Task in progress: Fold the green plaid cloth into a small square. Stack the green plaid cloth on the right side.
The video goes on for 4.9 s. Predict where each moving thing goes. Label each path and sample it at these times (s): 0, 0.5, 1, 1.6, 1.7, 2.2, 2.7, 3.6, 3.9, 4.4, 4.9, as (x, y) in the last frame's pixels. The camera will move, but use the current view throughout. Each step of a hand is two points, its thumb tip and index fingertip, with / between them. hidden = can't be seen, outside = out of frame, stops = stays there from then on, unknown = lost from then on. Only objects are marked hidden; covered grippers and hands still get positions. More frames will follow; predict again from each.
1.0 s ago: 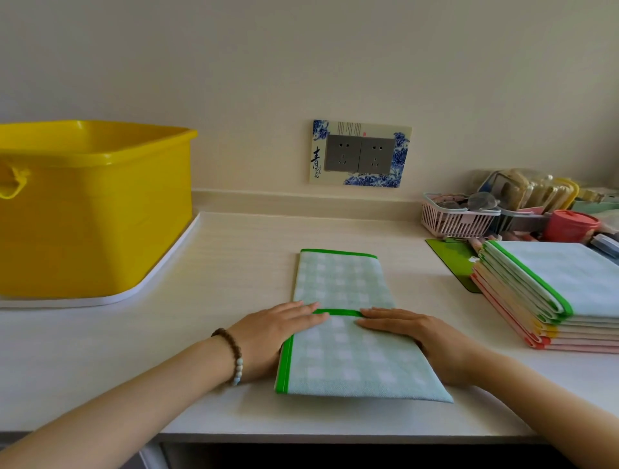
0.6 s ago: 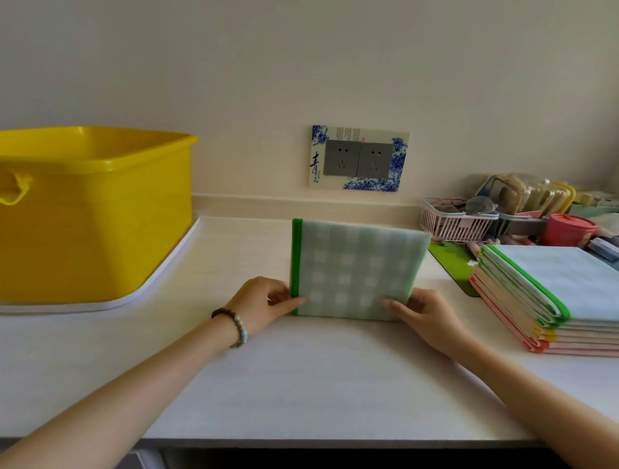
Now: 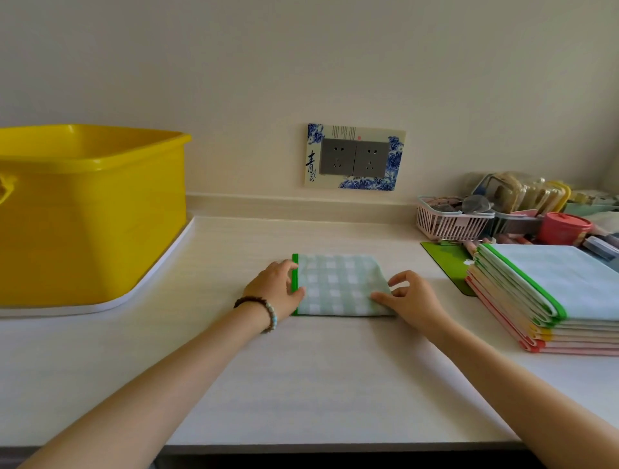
green plaid cloth: (340, 285) (342, 284) (341, 285) (338, 288) (338, 288) (337, 291) (346, 289) (344, 284) (345, 276) (442, 237) (581, 249)
left hand: (306, 282)/(296, 261) (314, 288)/(315, 269) (316, 289)/(309, 269) (324, 263)/(320, 249) (322, 265)/(320, 250) (323, 266)/(319, 251) (322, 266)/(318, 250) (323, 291)/(295, 260) (319, 285)/(298, 255) (392, 237)/(392, 241) (528, 244)/(527, 248)
right hand: (368, 292)/(388, 285) (372, 280)/(391, 274) (324, 281)/(325, 263) (350, 283)/(358, 263) (350, 282)/(358, 262) (329, 264)/(331, 250) (364, 267)/(375, 253) (372, 280)/(381, 278) (361, 272)/(369, 265) (471, 229)/(466, 218) (611, 246)/(597, 237)

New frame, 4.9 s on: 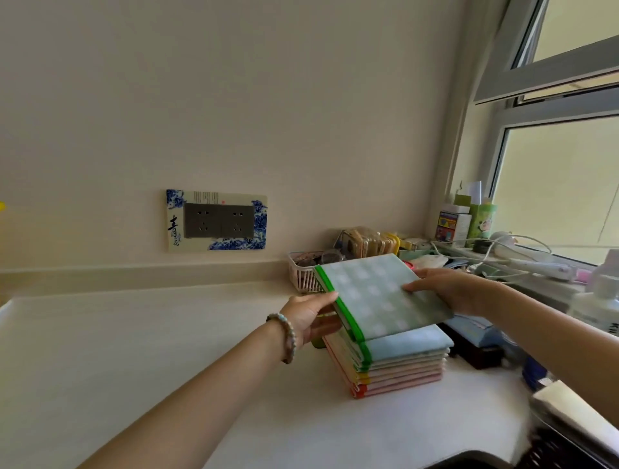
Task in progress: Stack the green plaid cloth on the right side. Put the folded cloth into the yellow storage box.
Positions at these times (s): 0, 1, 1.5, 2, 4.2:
green plaid cloth: (381, 296) (384, 319) (368, 324) (330, 329) outside
stack of folded cloths: (389, 358) (389, 358) (369, 369) (331, 374) hidden
left hand: (341, 297)/(341, 300) (356, 296)/(344, 314) (335, 312)/(341, 317) (298, 318)/(305, 327) outside
right hand: (401, 291)/(396, 283) (396, 315)/(408, 331) (378, 312)/(388, 335) (336, 314)/(350, 342) outside

